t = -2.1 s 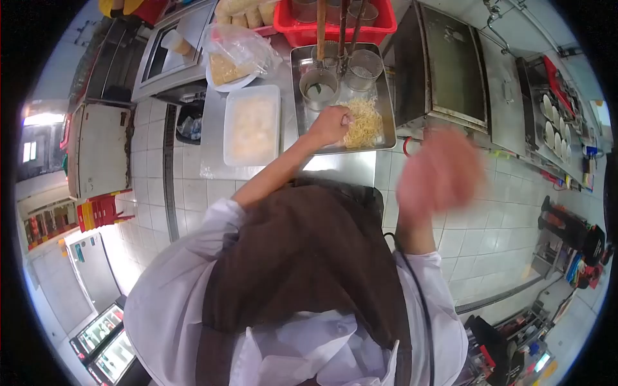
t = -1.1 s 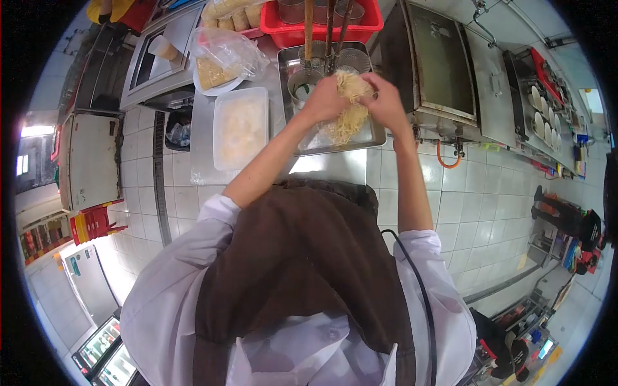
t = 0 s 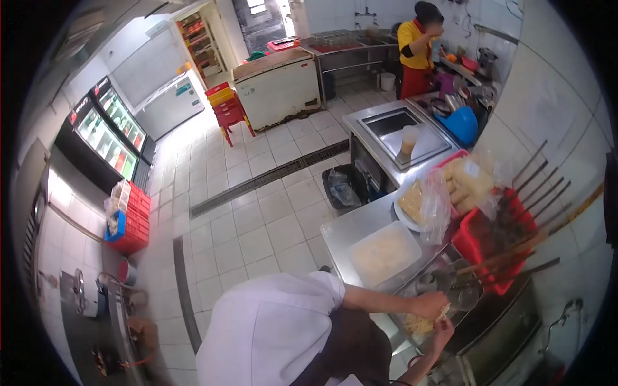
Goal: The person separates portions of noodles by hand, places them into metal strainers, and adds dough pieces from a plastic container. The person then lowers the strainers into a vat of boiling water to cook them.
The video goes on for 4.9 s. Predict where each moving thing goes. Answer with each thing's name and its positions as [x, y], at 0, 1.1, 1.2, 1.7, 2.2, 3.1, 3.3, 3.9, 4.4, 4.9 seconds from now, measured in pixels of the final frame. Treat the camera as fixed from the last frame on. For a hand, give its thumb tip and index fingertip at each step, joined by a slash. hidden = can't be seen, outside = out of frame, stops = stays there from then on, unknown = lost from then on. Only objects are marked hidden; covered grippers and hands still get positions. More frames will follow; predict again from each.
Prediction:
loose yellow noodle portion: [425, 319] [430, 320] [432, 323] [445, 320] [439, 313] [449, 317] [443, 324] [429, 319] [421, 316] [420, 317]
left hand: [436, 314]/[439, 308] [412, 319]/[412, 315] [413, 314]/[411, 312] [444, 317]/[449, 319] [453, 306]/[458, 307] [477, 316]/[484, 313] [460, 324]/[470, 323] [421, 317]/[428, 317] [423, 317]/[433, 311] [428, 309]/[428, 313]
right hand: [437, 320]/[438, 322] [448, 322]/[454, 325] [457, 323]/[463, 325] [443, 322]/[459, 317] [426, 331]/[427, 329] [432, 327]/[431, 328] [433, 329]/[444, 326] [411, 326]/[438, 316] [424, 314]/[432, 315] [439, 363]/[438, 362]

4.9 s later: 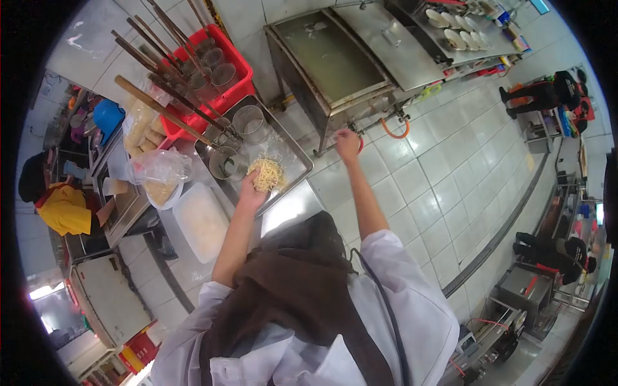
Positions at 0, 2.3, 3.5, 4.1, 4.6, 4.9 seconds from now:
loose yellow noodle portion: [267, 175] [255, 177] [263, 170] [265, 167] [266, 170] [247, 171]
left hand: [256, 167]/[264, 164] [252, 182]/[248, 178] [240, 159]/[241, 143] [273, 180]/[268, 164] [269, 191]/[261, 170] [249, 193]/[236, 166]
right hand: [336, 135]/[334, 136] [358, 143]/[357, 139] [286, 155]/[284, 153] [246, 137]/[247, 132] [277, 183]/[265, 162] [245, 173]/[244, 160]

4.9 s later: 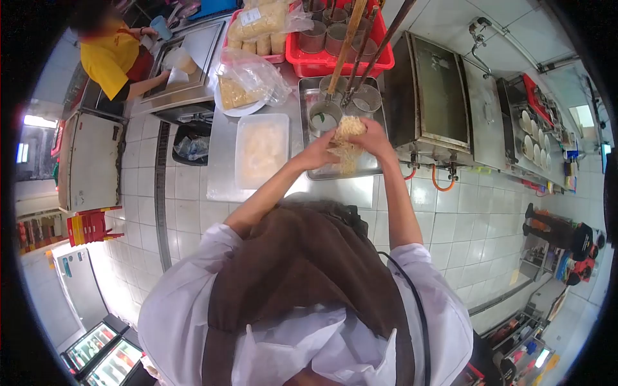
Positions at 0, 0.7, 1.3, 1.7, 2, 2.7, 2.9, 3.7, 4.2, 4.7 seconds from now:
loose yellow noodle portion: [349, 138] [329, 119] [324, 117] [323, 118] [327, 120] [327, 120] [327, 120] [332, 120] [329, 119] [327, 125]
left hand: [340, 156]/[343, 128] [317, 116]/[318, 100] [315, 119]/[309, 103] [322, 131]/[307, 114] [317, 118]/[315, 109] [315, 131]/[308, 114] [315, 129]/[314, 122] [319, 118]/[325, 103] [319, 109]/[322, 100] [314, 119]/[322, 105]
right hand: [346, 138]/[350, 127] [330, 131]/[338, 116] [342, 118]/[340, 105] [336, 120]/[333, 106] [340, 166]/[342, 149] [321, 157]/[322, 152] [335, 149]/[339, 146] [350, 152]/[351, 138] [351, 116]/[347, 111] [343, 113]/[342, 108]

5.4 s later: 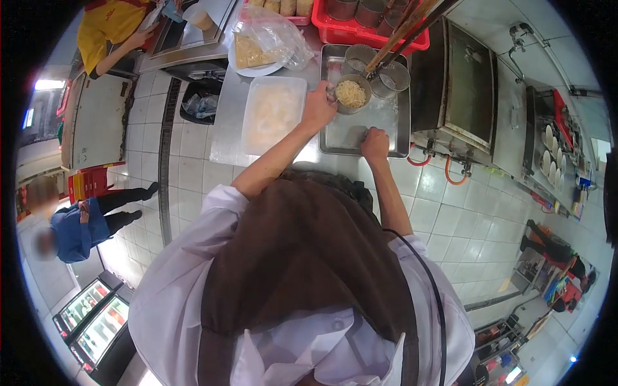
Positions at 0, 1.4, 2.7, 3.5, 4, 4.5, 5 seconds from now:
clear plastic noodle bag with label: hidden outside [320, 66] [368, 95] [339, 94] [294, 93] [299, 70]
compact yellow noodle bundle: hidden hidden [299, 80] [379, 133] [383, 120] [377, 121] [377, 121]
compact yellow noodle bundle: hidden hidden [299, 57] [335, 113] [351, 139] stops
left hand: [334, 103]/[331, 87] [301, 115]/[309, 102] [294, 55]/[305, 53] [375, 60]/[374, 68] [302, 66]/[308, 72] [264, 90]/[251, 73] [299, 99]/[288, 93]
right hand: [368, 139]/[370, 136] outside [345, 90]/[355, 83] [397, 130]/[387, 118] [378, 119]/[386, 113] [319, 101]/[324, 88] [309, 76]/[311, 67]

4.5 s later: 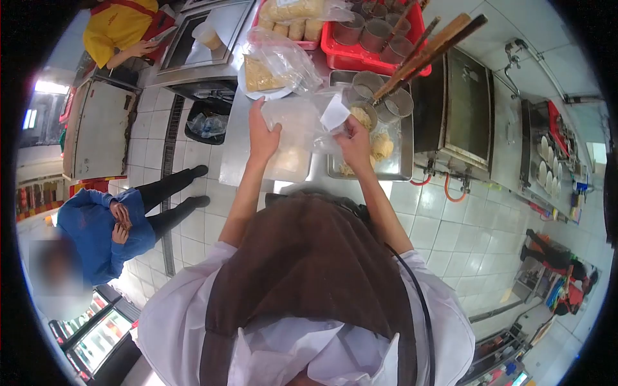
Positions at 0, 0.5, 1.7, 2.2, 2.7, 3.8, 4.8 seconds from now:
clear plastic noodle bag with label: [307, 121] [312, 98] outside outside outside outside [256, 2]
left hand: [277, 117]/[265, 100] [312, 127]/[301, 121] outside outside outside outside [254, 4]/[252, 6]
right hand: [331, 129]/[336, 117] [322, 105]/[324, 97] [384, 172]/[391, 166] [378, 149]/[390, 138] [383, 163]/[393, 154] [379, 154]/[390, 149] [381, 158]/[388, 156]

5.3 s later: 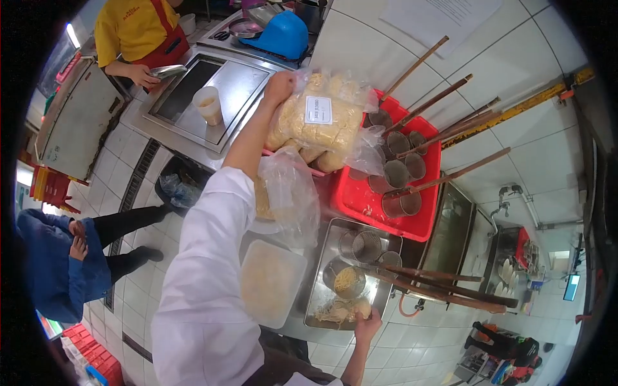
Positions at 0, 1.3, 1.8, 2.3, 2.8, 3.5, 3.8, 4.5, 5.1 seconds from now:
compact yellow noodle bundle: [362, 309] [376, 304] [383, 307] [378, 288] [388, 304] [381, 305] [380, 306] [375, 319] [378, 316]
compact yellow noodle bundle: [338, 312] [338, 312] [338, 312] [338, 312] [341, 339] outside stops
left hand: [290, 81]/[292, 77] [364, 322]/[368, 304] [384, 310]/[390, 296] [384, 310]/[390, 299] [388, 306]/[396, 295] [379, 309]/[389, 299] [379, 315]/[386, 299] [390, 313]/[396, 305] [385, 312]/[389, 307]
right hand: [357, 311]/[365, 308] [375, 306]/[383, 297] [385, 312]/[390, 304] [368, 288]/[372, 281] [321, 321]/[321, 308] [370, 317]/[377, 308] [379, 311]/[388, 302] stops

